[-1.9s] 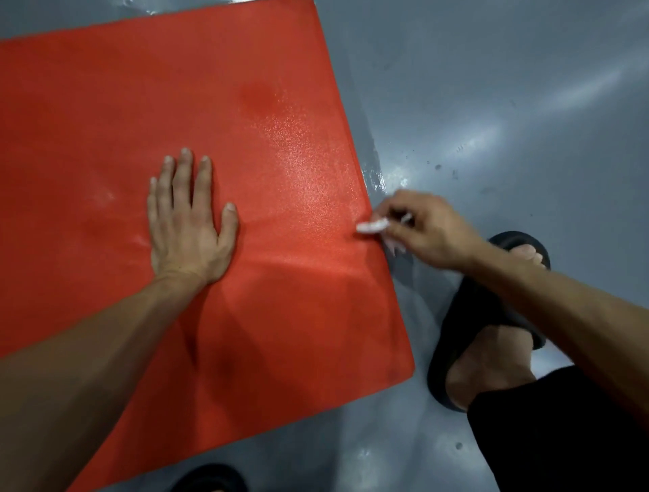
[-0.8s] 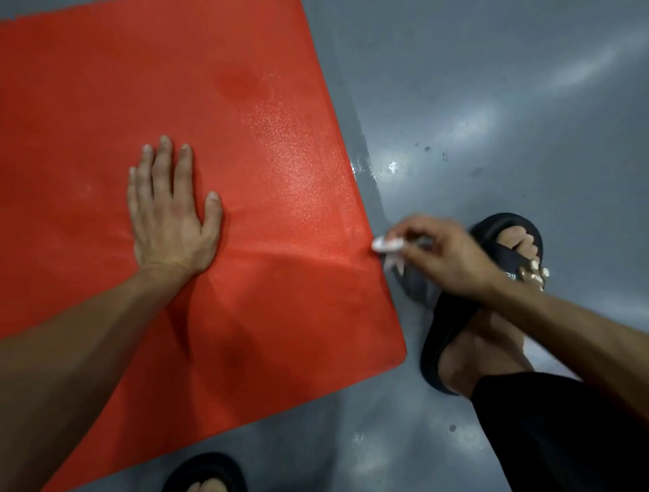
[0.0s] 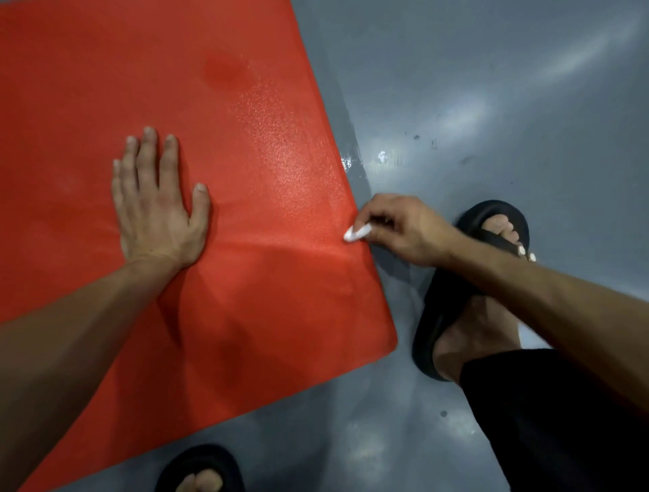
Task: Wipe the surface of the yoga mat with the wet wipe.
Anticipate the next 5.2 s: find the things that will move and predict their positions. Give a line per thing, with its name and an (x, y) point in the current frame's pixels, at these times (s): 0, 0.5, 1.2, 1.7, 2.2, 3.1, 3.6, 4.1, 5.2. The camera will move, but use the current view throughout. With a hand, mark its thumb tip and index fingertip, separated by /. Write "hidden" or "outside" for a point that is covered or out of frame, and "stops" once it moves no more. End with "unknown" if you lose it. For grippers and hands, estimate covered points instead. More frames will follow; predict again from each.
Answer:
white wet wipe: (357, 233) (365, 292) (370, 336) (368, 346) (352, 358) (204, 418) (205, 406) (296, 377) (356, 350)
left hand: (195, 183)/(160, 134) (196, 183)/(158, 135) (197, 185)/(159, 136) (183, 247)/(175, 208) (188, 399)/(197, 374) (134, 434)/(142, 411) (97, 434)/(107, 416) (67, 460)/(79, 441) (146, 398)/(158, 382)
right hand: (352, 234)/(354, 232) (362, 290)/(362, 294) (371, 339)/(367, 341) (366, 348)/(364, 349) (348, 356)/(348, 363) (221, 424)/(211, 419) (215, 413)/(209, 408) (301, 384)/(297, 381) (359, 358)/(360, 354)

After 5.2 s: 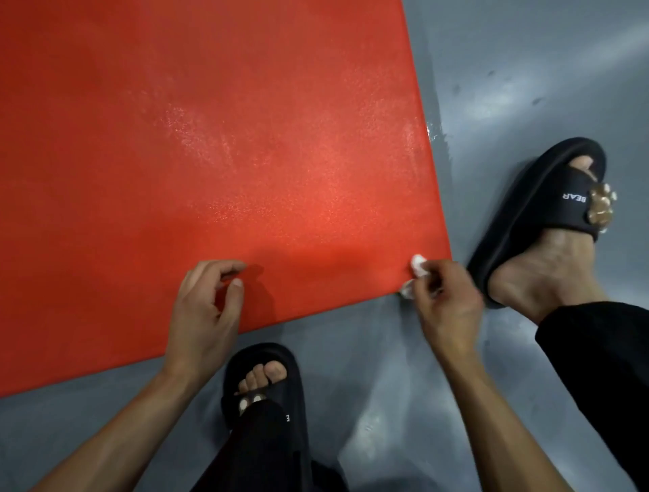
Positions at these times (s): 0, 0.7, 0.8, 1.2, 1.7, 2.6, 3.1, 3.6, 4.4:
white wet wipe: (418, 267) (393, 273) (355, 289) (450, 261) (356, 260) hidden (405, 222) (417, 290) (433, 272)
left hand: (236, 280)/(247, 268) (242, 274)/(253, 261) (250, 273)/(260, 262) (248, 269)/(260, 260) (298, 245)/(319, 245) unknown
right hand: (421, 274)/(421, 270) (394, 281)/(392, 276) (358, 298)/(355, 291) (453, 262)/(448, 268) (359, 246)/(354, 240) unknown

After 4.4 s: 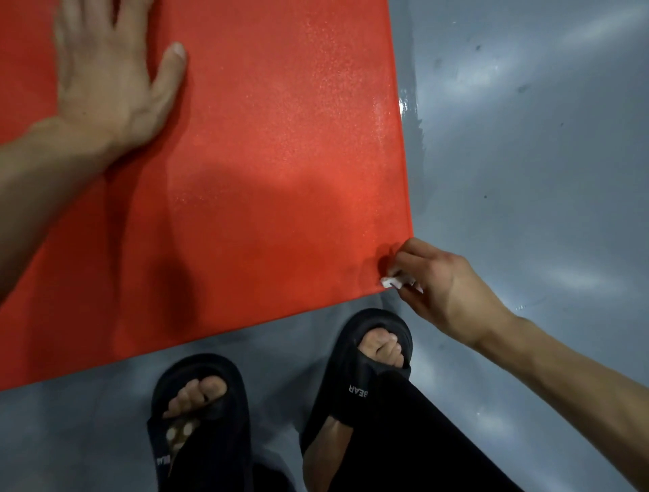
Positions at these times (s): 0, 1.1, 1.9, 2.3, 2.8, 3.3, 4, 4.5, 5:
white wet wipe: (393, 282) (390, 206) (369, 91) (383, 130) (365, 26) outside (383, 13) outside outside
right hand: (396, 285)/(388, 278) (397, 215)/(386, 208) (355, 90)/(363, 88) (386, 140)/(378, 137) (359, 26)/(362, 31) outside (380, 25)/(379, 22) outside outside

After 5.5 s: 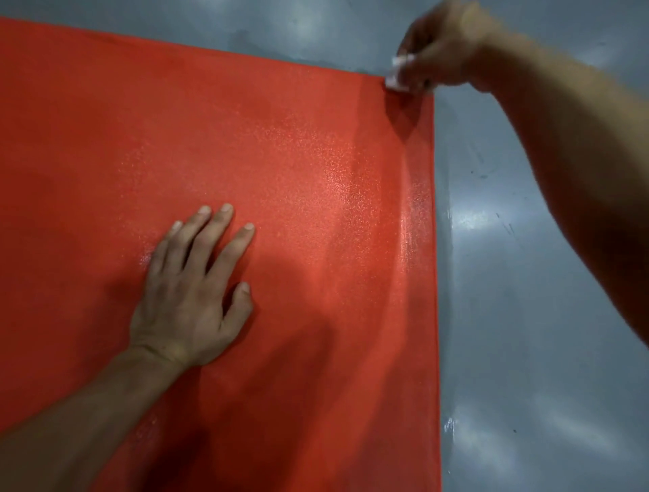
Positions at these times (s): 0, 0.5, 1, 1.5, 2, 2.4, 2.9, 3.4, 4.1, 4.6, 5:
white wet wipe: (399, 73) (405, 61) (391, 97) (399, 138) (401, 159) (404, 264) (406, 303) (401, 351) (419, 230) (406, 255) (400, 342)
right hand: (400, 82)/(401, 78) (395, 83)/(400, 82) (391, 102)/(390, 94) (403, 137)/(400, 131) (408, 159)/(400, 153) (414, 259)/(397, 265) (425, 303)/(405, 310) (419, 347)/(394, 358) (422, 227)/(416, 223) (416, 249)/(399, 247) (420, 342)/(399, 350)

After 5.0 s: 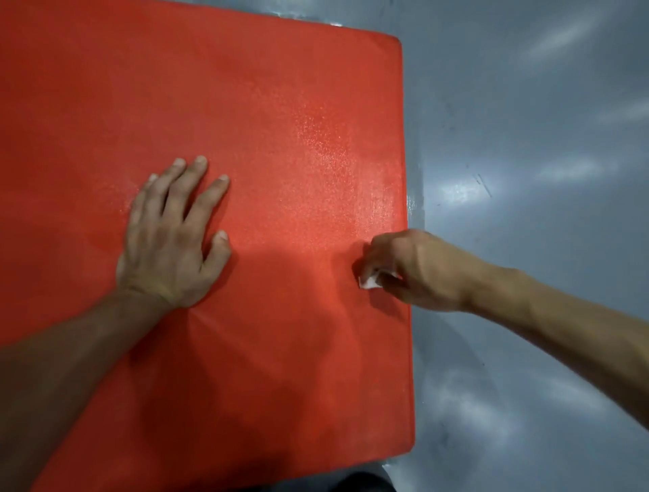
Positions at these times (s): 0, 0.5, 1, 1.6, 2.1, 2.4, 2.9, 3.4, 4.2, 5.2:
white wet wipe: (371, 281) (375, 358) (371, 381) (371, 308) (406, 219) (409, 179) (388, 224) (361, 273) (368, 459) outside
left hand: (221, 230)/(216, 173) (220, 230)/(215, 174) (222, 230)/(216, 173) (222, 231)/(217, 173) (222, 231)/(216, 174) (221, 230)/(215, 173) (222, 231)/(216, 174) (222, 229)/(215, 173) (223, 231)/(215, 177) (128, 476)/(142, 422)
right hand: (389, 279)/(370, 288) (394, 358)/(374, 366) (384, 381)/(365, 388) (384, 313)/(369, 316) (416, 214)/(400, 219) (425, 172)/(405, 171) (399, 218)/(384, 218) (370, 263)/(353, 267) (378, 461)/(364, 466) outside/(285, 491)

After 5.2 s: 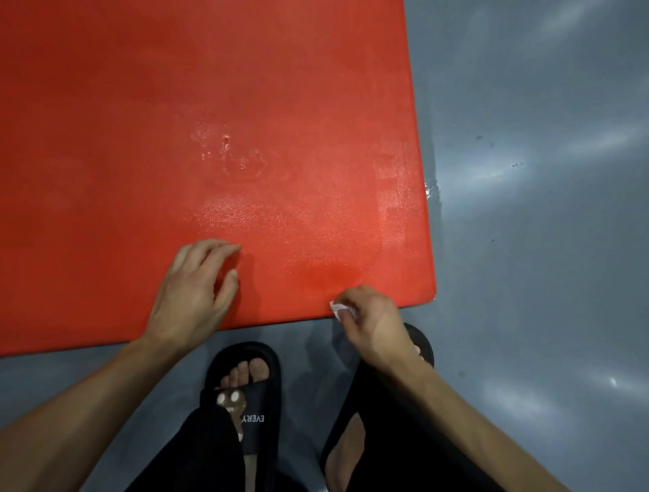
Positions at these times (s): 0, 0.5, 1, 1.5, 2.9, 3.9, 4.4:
white wet wipe: (342, 309) (399, 279) (397, 279) (392, 290) (360, 170) (359, 127) (359, 84)
left hand: (232, 271)/(235, 249) (217, 283)/(221, 267) (217, 283)/(225, 269) (239, 265)/(248, 250) (261, 207)/(269, 196) (258, 110)/(249, 77) (257, 112)/(248, 75)
right hand: (343, 310)/(336, 308) (397, 273)/(401, 280) (393, 273)/(400, 278) (397, 284)/(393, 278) (372, 166)/(360, 169) (367, 110)/(361, 129) (365, 64)/(366, 83)

